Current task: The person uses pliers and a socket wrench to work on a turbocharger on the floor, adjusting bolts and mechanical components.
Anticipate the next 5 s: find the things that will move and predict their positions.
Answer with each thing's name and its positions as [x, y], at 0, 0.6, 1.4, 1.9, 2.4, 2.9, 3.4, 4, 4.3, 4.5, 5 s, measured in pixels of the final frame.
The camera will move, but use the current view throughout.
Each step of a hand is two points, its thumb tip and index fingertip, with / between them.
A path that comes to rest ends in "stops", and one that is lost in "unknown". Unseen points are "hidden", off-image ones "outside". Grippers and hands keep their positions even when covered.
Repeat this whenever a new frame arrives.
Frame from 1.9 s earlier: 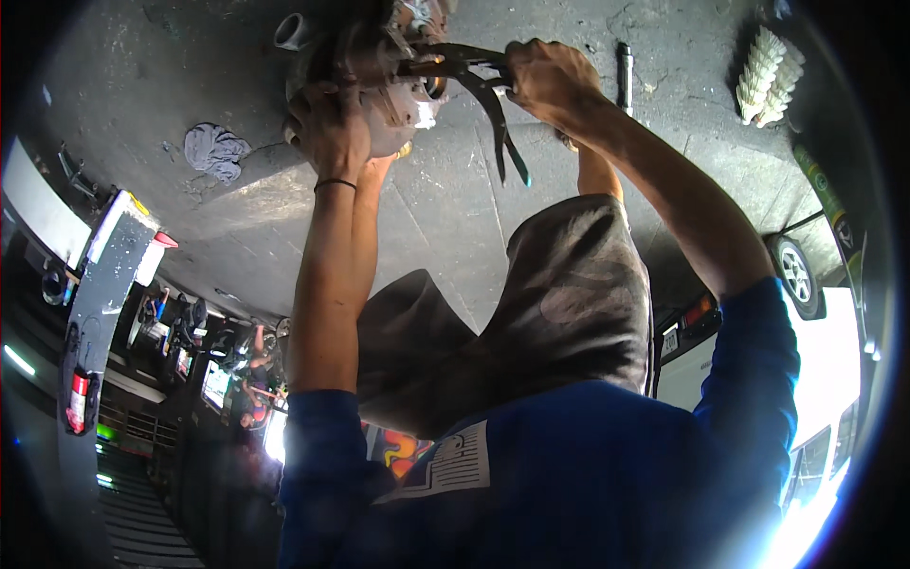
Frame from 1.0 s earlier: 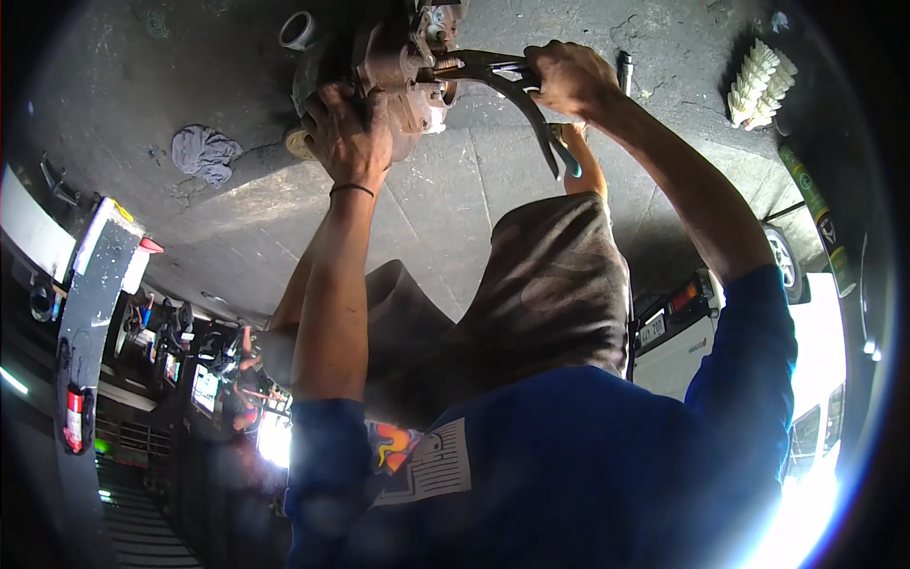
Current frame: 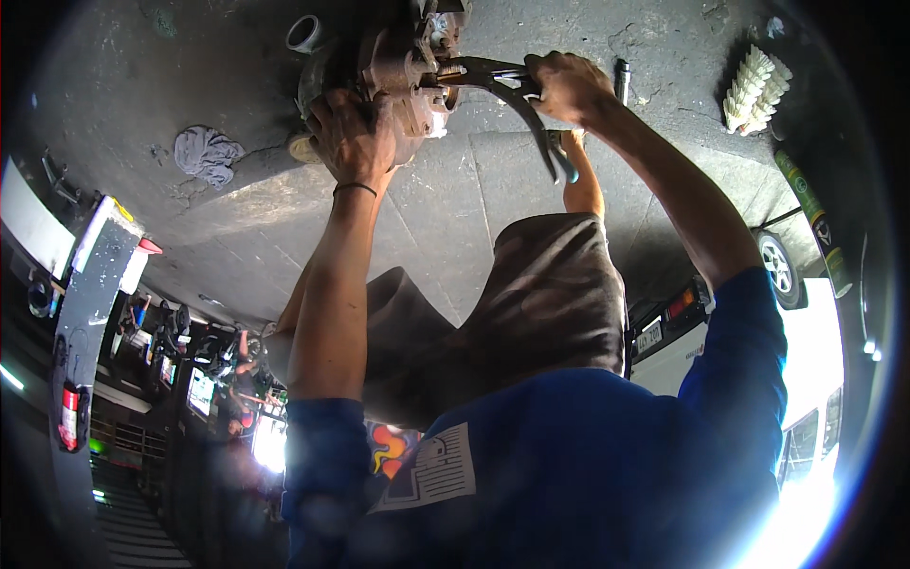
locking pliers with teal tip: [512, 85] [471, 105] [495, 90] [486, 87] [465, 94] [488, 86] [498, 76] [489, 72] [490, 63] outside [400, 103]
right hand: [534, 98]/[534, 76] [523, 117]/[527, 109] [534, 95]/[535, 79] [535, 93]/[532, 81] [531, 99]/[531, 92] [533, 98]/[533, 77] [532, 83]/[524, 49] [530, 75]/[519, 41] [542, 75]/[536, 41] [557, 9]/outside [491, 86]/[501, 66]

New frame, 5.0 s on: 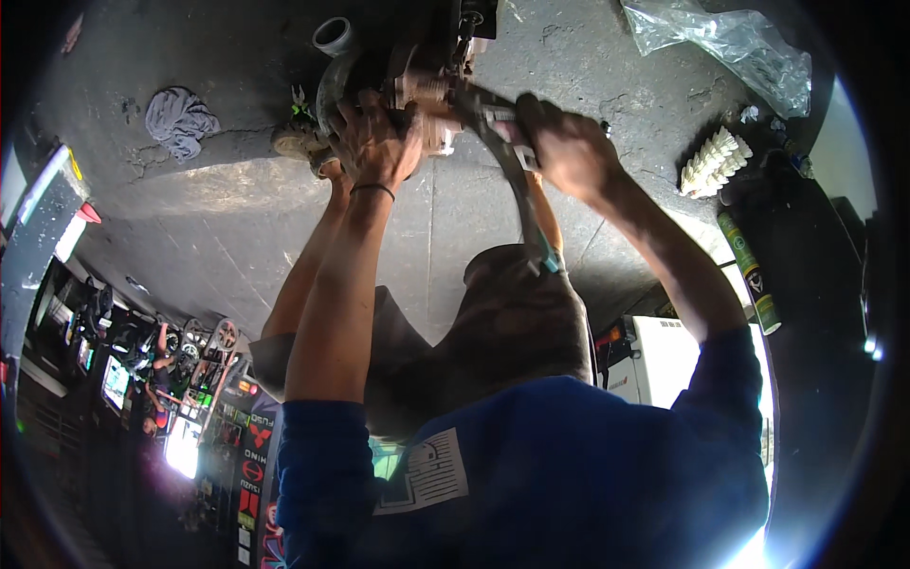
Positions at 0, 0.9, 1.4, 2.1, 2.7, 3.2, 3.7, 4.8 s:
locking pliers with teal tip: [500, 131] [622, 163] [625, 92] stops
rusty turbocharger: [404, 88] [412, 90] [403, 97] [407, 94] [408, 92] [417, 88] [394, 112] [390, 102]
long steel socket wrench: [617, 150] [617, 150] [599, 155] [583, 214] [454, 175] [472, 103] [424, 119] [446, 128]
left hand: [410, 111]/[372, 100] [409, 106]/[375, 100] [375, 109]/[370, 91] [418, 97]/[372, 87] [405, 96]/[372, 90] [394, 98]/[373, 90] [378, 103]/[357, 101] [374, 112]/[351, 104]
right hand: [520, 128]/[532, 114] [614, 165]/[629, 166] [580, 151]/[595, 151] [597, 179]/[595, 172] [499, 145]/[514, 135] [507, 116]/[528, 110] [491, 111]/[492, 92] [498, 126]/[514, 109]

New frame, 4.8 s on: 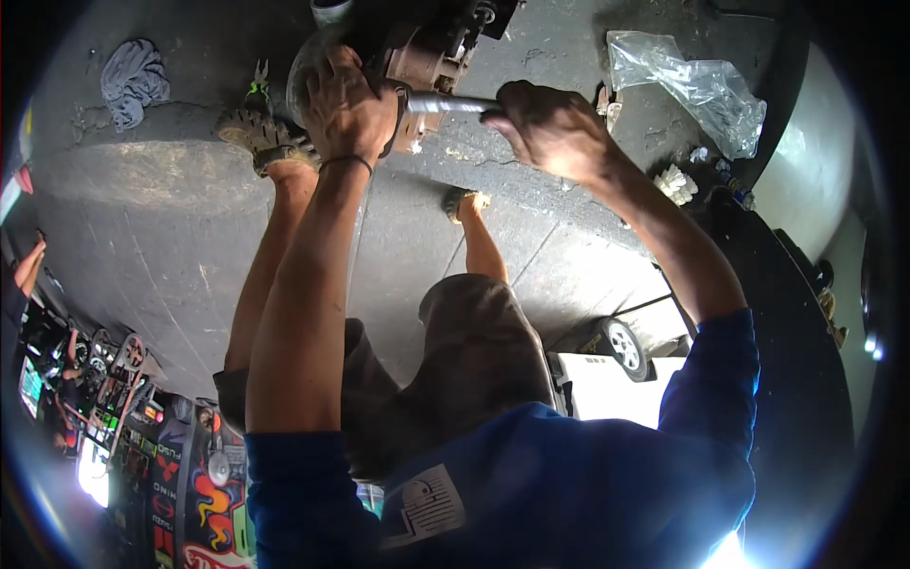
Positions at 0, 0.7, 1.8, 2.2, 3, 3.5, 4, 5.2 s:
rusty turbocharger: [395, 71] [399, 78] [411, 70] [444, 76] [466, 77] [462, 77] [465, 62] [477, 54]
long steel socket wrench: [458, 104] [521, 41] [586, 137] [511, 148] [491, 140] [519, 140] stops
left hand: [374, 78]/[353, 62] [382, 75]/[363, 62] [387, 63]/[371, 51] [478, 54]/[446, 38] [477, 50]/[447, 47] [476, 49]/[452, 40] [464, 39]/[452, 45] [471, 47]/[448, 45]
right hand: [498, 123]/[514, 112] [529, 82]/[553, 71] [582, 162]/[589, 169] [518, 170]/[527, 166] [505, 169]/[505, 153] [504, 157]/[509, 148] [491, 48]/[475, 50] [479, 49]/[471, 53]

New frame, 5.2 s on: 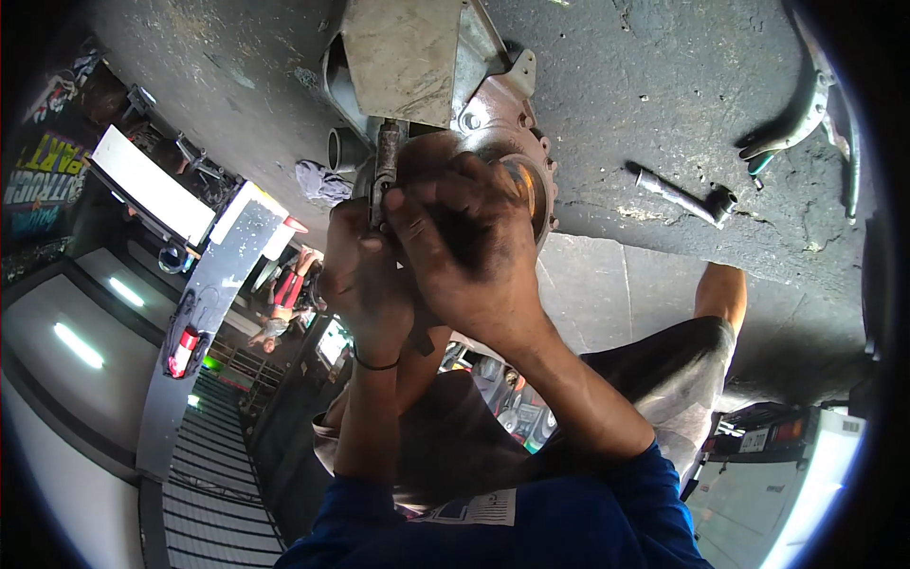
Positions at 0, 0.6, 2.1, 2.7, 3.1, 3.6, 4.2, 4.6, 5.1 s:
rusty turbocharger: [446, 168] [439, 175] [418, 254] [394, 258] [387, 268] [378, 274] [390, 283] [365, 288] [367, 290]
long steel socket wrench: [678, 196] [678, 196] [565, 306] [408, 359] [468, 215] [409, 233] [349, 227] [459, 147] [340, 135]
left hand: [378, 231]/[388, 208] [371, 223]/[386, 201] [366, 248]/[366, 215] [361, 276]/[359, 258] [371, 280]/[365, 269] [373, 281]/[365, 274] [384, 283]/[375, 278] [355, 282]/[350, 274] [353, 282]/[348, 277]
right hand: [399, 207]/[413, 203] [379, 177]/[393, 184] [609, 337]/[641, 320] [420, 363]/[427, 358] [489, 252]/[526, 214] [450, 306]/[483, 258] [388, 326]/[437, 316] [494, 228]/[537, 195] [374, 242]/[418, 214]

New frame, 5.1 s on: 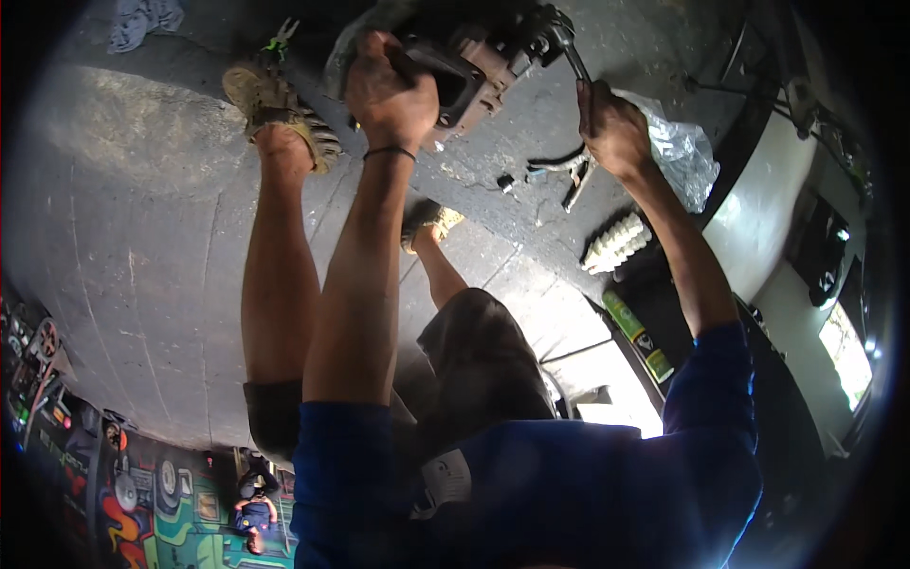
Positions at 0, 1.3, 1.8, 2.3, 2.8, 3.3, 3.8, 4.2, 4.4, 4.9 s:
rusty turbocharger: [444, 63] [474, 65] [489, 87] [504, 89] [496, 87] [494, 86] [476, 74] [497, 87] [496, 78] [502, 80]
long steel socket wrench: [574, 60] [557, 203] [541, 239] [517, 222] [521, 215] [535, 216] stops
small metal pin: hidden hidden [535, 179] [535, 179] [535, 179] [535, 179] [535, 179] [546, 155] [552, 140] [573, 90]
left hand: [388, 42]/[387, 36] [510, 62]/[495, 41] [511, 65]/[493, 59] [519, 64]/[505, 55] [520, 58]/[496, 53] [522, 56]/[494, 53] [507, 42]/[483, 40] [516, 54]/[490, 51] [512, 52]/[487, 54] [518, 69]/[503, 52]
right hand: [580, 87]/[594, 99] [556, 231]/[558, 233] [538, 253]/[529, 261] [518, 237]/[509, 243] [528, 239]/[540, 230] [491, 223]/[497, 213] [476, 217]/[480, 213] [525, 189]/[528, 185] [513, 191]/[517, 184] [566, 101]/[569, 94]

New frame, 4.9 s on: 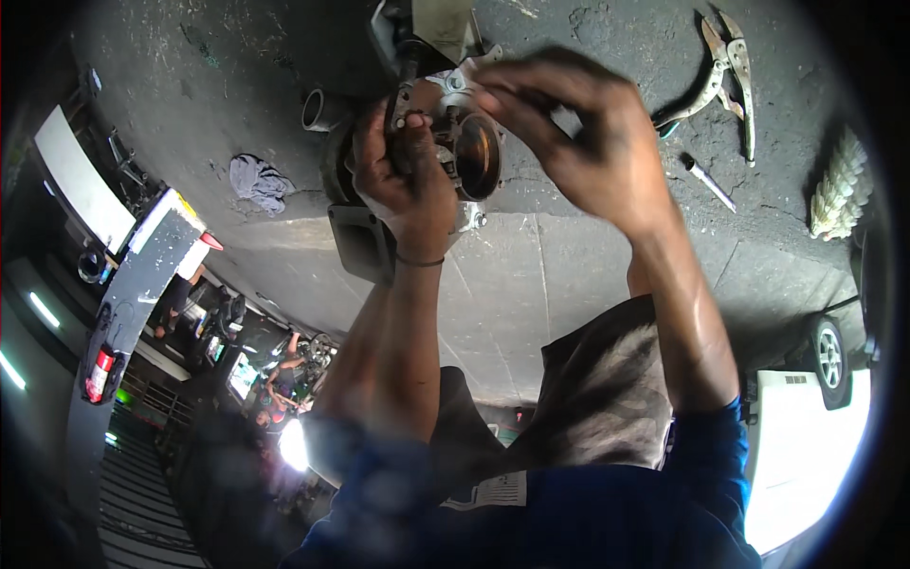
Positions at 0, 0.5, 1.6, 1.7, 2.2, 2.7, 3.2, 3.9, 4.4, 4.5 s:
rusty turbocharger: [424, 142] [359, 168] [403, 165] [400, 166] [392, 170] [361, 174] [456, 131] [432, 137] [449, 132] [453, 133]
small metal pin: [471, 83] hidden [401, 102] [400, 102] [395, 100] hidden hidden hidden hidden hidden
left hand: [418, 115]/[400, 100] [433, 119]/[387, 118] [436, 125]/[407, 118] [433, 124]/[404, 118] [432, 123]/[389, 110] [431, 121]/[392, 102] [404, 107]/[372, 87] [356, 125]/[358, 107] [388, 113]/[388, 115] [403, 111]/[395, 117]
right hand: [495, 99]/[494, 76] [332, 95]/[342, 85] [407, 87]/[399, 84] [407, 87]/[399, 85] [394, 84]/[398, 80] [379, 54]/[383, 47] [561, 180]/[552, 170] [537, 197]/[527, 176] [401, 150]/[401, 117] [409, 155]/[406, 125]

